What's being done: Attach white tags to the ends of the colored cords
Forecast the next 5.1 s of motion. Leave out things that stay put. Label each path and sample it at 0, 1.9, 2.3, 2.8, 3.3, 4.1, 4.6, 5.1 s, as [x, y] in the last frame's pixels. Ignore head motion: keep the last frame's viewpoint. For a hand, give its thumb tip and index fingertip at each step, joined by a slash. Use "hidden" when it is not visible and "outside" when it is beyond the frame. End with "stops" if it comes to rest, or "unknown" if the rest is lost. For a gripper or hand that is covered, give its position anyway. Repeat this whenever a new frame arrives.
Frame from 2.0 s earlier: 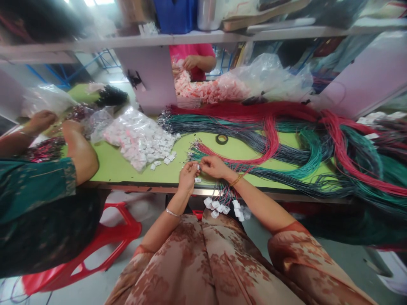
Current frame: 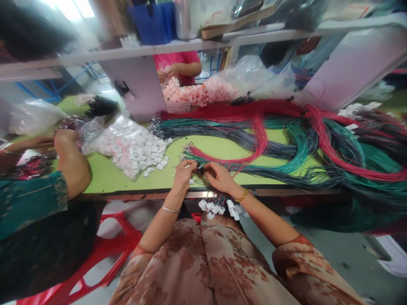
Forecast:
black tape roll: [201, 171] [201, 182] [204, 184] [206, 187] [230, 150] [233, 148] stops
small white plastic tag: hidden hidden hidden hidden hidden hidden [163, 172] [182, 171]
left hand: [198, 162]/[195, 164] [199, 171]/[196, 176] [201, 173]/[195, 180] [200, 174]/[196, 181] [201, 175]/[200, 176] [176, 175]/[177, 171] [165, 174]/[165, 174] [181, 168]/[180, 170]
right hand: [205, 174]/[205, 172] [201, 173]/[202, 179] [200, 176]/[201, 178] [202, 180]/[205, 183] [227, 147]/[224, 143] [199, 168]/[199, 169] [196, 167]/[196, 168] [191, 171]/[193, 173]

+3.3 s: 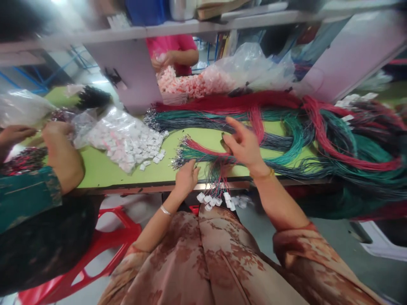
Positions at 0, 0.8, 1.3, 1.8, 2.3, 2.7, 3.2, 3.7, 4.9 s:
small white plastic tag: hidden hidden [159, 164] [178, 163] [183, 164] [185, 164] [180, 167] [185, 162] [185, 162]
left hand: [198, 167]/[197, 168] [172, 168]/[173, 164] [161, 166]/[161, 166] [177, 160]/[176, 162] [182, 158]/[180, 164] [184, 159]/[182, 164] [187, 165]/[186, 166] [185, 159]/[183, 159] [185, 160]/[183, 160]
right hand: [224, 137]/[221, 133] [196, 160]/[196, 161] [193, 159]/[192, 160] [187, 163]/[189, 165] [188, 164]/[191, 167] [189, 164]/[191, 168] [194, 151]/[196, 150] [189, 148]/[190, 150] [192, 164]/[194, 166]

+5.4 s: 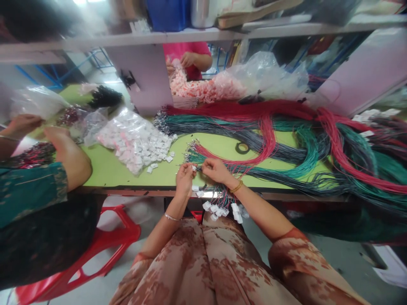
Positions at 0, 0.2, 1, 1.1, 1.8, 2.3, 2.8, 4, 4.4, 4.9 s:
right hand: [202, 170]/[204, 172] [202, 171]/[204, 173] [200, 170]/[202, 173] [200, 171]/[201, 174] [200, 169]/[203, 173] [209, 149]/[210, 151] [208, 146]/[207, 148] [203, 167]/[204, 169] stops

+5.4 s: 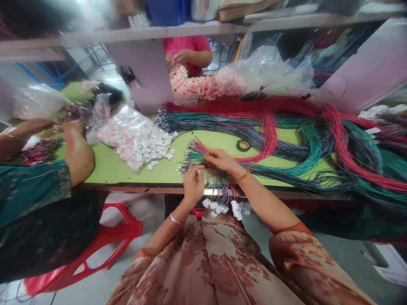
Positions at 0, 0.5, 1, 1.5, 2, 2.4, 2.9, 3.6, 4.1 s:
small white plastic tag: hidden hidden [154, 168] [181, 165] [188, 166] [190, 167] [193, 166] [191, 161] [194, 162]
right hand: [203, 160]/[204, 164] [200, 166]/[199, 168] [200, 164]/[199, 165] [190, 165]/[191, 166] [192, 167]/[195, 168] [193, 169]/[195, 172] [196, 151]/[196, 152] [199, 160]/[201, 161] [198, 163]/[199, 165]

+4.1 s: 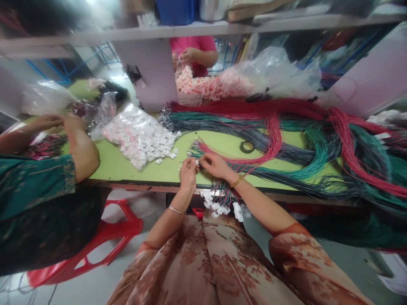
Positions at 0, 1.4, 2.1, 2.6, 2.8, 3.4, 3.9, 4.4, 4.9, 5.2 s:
left hand: [196, 159]/[194, 160] [199, 159]/[199, 160] [200, 160]/[199, 161] [198, 159]/[198, 159] [198, 159]/[198, 159] [201, 160]/[201, 156] [202, 160]/[203, 158] [233, 204]/[234, 195] [163, 165]/[163, 162] [163, 164]/[164, 161]

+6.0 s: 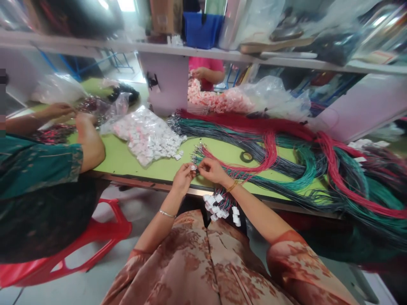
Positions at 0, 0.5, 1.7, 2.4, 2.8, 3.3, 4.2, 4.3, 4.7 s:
small white plastic tag: [193, 168] [193, 166] [195, 166] [196, 166] [197, 167] [199, 165] [201, 162] stops
left hand: [193, 166]/[191, 165] [192, 165]/[191, 165] [194, 164]/[194, 165] [198, 165]/[197, 164] [200, 167]/[200, 165] [203, 171]/[206, 169] [201, 160]/[199, 159] stops
right hand: [200, 170]/[201, 170] [201, 170]/[202, 171] [203, 169]/[204, 170] [201, 168]/[202, 171] [206, 159]/[206, 161] [208, 158]/[208, 160] [206, 159]/[207, 161] [208, 162]/[209, 163] [207, 166]/[208, 166]

